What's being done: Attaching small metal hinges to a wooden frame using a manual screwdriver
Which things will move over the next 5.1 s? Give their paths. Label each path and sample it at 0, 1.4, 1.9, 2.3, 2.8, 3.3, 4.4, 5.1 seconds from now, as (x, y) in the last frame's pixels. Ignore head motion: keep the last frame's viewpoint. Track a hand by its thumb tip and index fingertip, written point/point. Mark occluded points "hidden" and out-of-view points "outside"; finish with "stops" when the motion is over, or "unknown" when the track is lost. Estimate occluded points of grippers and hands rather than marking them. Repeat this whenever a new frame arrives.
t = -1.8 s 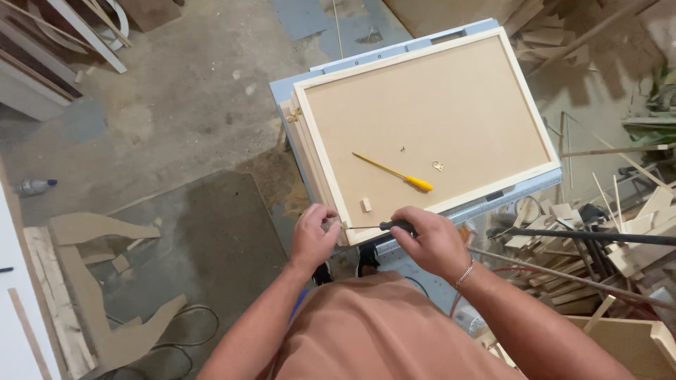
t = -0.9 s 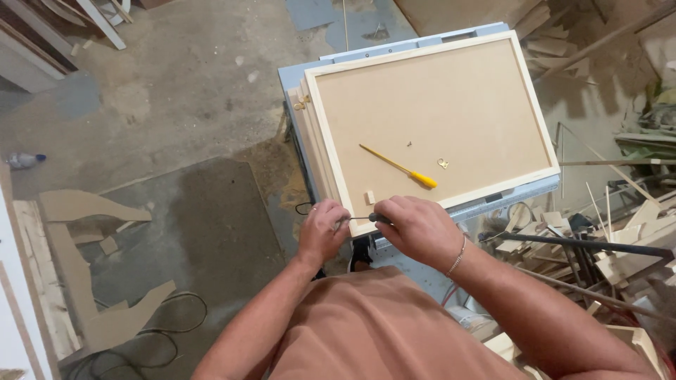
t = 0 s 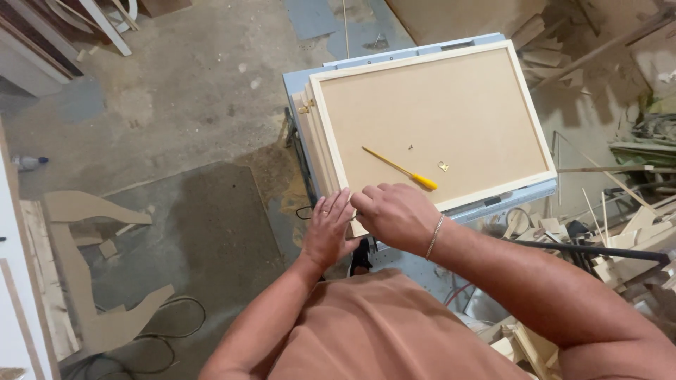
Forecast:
right hand: (358, 218)/(366, 207) (365, 228)/(367, 216) (366, 220)/(380, 212) (364, 225)/(377, 209) (369, 226)/(376, 216) (364, 220)/(377, 206) (366, 222)/(376, 212) (368, 222)/(371, 210)

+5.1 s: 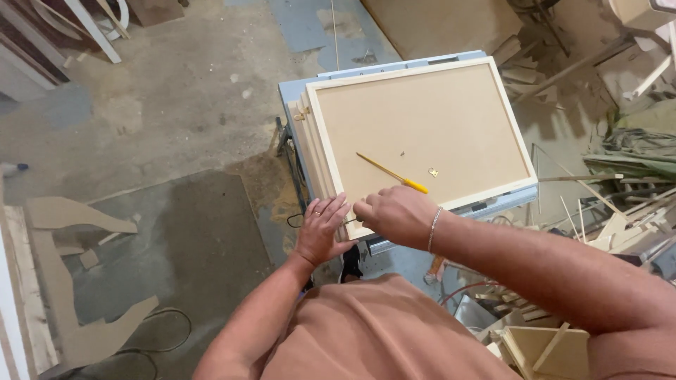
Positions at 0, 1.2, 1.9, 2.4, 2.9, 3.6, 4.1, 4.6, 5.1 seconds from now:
black-handled screwdriver: (359, 217) (367, 205) (455, 197) (441, 166) (438, 159) (444, 158) stops
small brass hinge plate: (433, 172) (433, 172) (433, 172) (433, 172) (434, 167) (451, 169) (426, 170) (331, 135) (314, 132)
small wooden block: (365, 201) (365, 201) (365, 201) (365, 201) (365, 201) (365, 201) (365, 201) (365, 201) (348, 157)
left hand: (358, 241)/(350, 204) (354, 239)/(342, 202) (345, 220)/(344, 226) (438, 169)/(434, 162) (437, 169)/(433, 161) (455, 166)/(448, 169) (435, 175)/(428, 175) (328, 136)/(334, 142) (309, 123)/(312, 128)
right hand: (363, 222)/(365, 210) (376, 209)/(386, 200) (479, 209)/(474, 193) (462, 165)/(460, 161) (465, 156)/(467, 149) (457, 159)/(452, 168) (426, 171)/(427, 170) (381, 210)/(376, 190) (367, 202)/(373, 198)

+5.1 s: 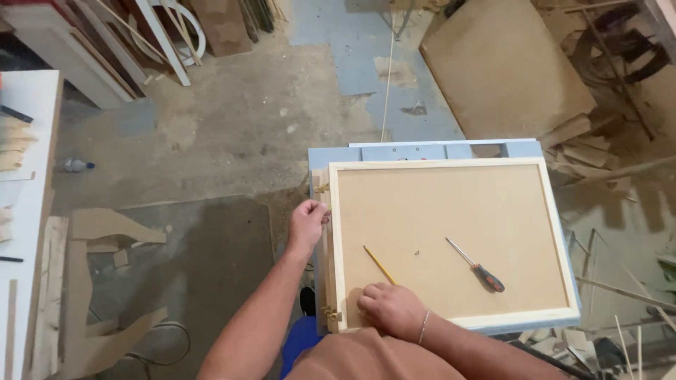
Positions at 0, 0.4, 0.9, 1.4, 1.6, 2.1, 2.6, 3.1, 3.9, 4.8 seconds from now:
small brass hinge plate: (327, 213) (323, 217) (334, 194) (328, 186) stops
small wooden block: (358, 245) (352, 206) (342, 183) stops
left hand: (323, 205)/(325, 210) (320, 215)/(322, 216) (332, 191)/(331, 194) (324, 185)/(326, 185) (328, 182)/(328, 182) stops
right hand: (362, 309)/(369, 306) (356, 213)/(355, 205) (341, 180)/(342, 184) (340, 183)/(342, 178) (344, 185)/(344, 176) (342, 188)/(343, 176) (341, 186)/(337, 174) (339, 183)/(336, 172) (336, 181)/(333, 169) (338, 176)/(337, 174)

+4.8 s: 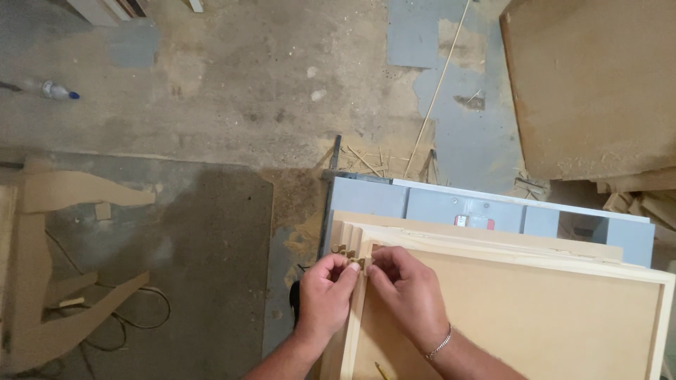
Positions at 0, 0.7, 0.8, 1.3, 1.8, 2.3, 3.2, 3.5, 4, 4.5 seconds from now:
yellow-handled awl: (381, 373) (381, 373) (381, 373) (381, 373) (381, 373) (381, 373) (381, 373) (381, 373) (401, 373) (454, 294)
small brass hinge plate: (359, 263) (359, 262) (358, 262) (358, 262) (358, 262) (358, 261) (361, 258) (354, 250) (357, 261) (357, 254)
small wooden block: (369, 265) (368, 264) (367, 264) (366, 264) (367, 263) (366, 263) hidden hidden (400, 268) (400, 268)
left hand: (355, 265)/(355, 276) (356, 265)/(356, 273) (355, 265)/(356, 274) (354, 264)/(355, 273) (354, 264)/(353, 275) (354, 264)/(354, 275) (356, 265)/(354, 267) (349, 255)/(348, 259) (349, 266)/(347, 274) (348, 262)/(350, 264)
right hand: (373, 269)/(372, 262) (372, 268)/(373, 261) (371, 268)/(372, 261) (371, 268)/(372, 264) (371, 268)/(379, 267) (370, 267)/(375, 268) (373, 266)/(376, 250) (361, 264)/(368, 253) outside outside/(486, 367)

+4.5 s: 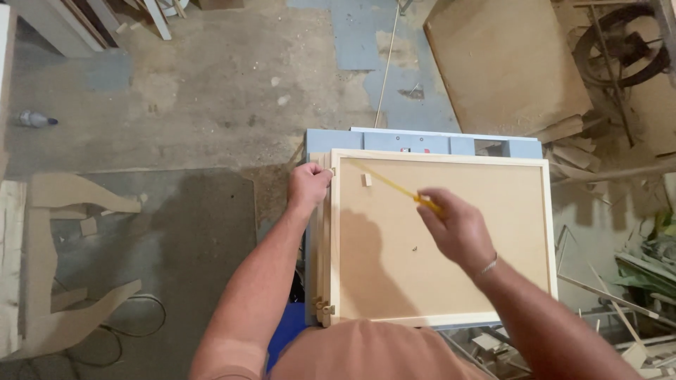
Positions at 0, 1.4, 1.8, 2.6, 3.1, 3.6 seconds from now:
yellow-handled awl: (407, 193) (364, 153) (355, 151) (362, 147) (368, 156) (365, 158)
right hand: (418, 211)/(420, 194) (369, 153)/(370, 145) (354, 150)/(356, 142) (362, 139)/(368, 135) (373, 149)/(378, 146) (369, 152)/(372, 149)

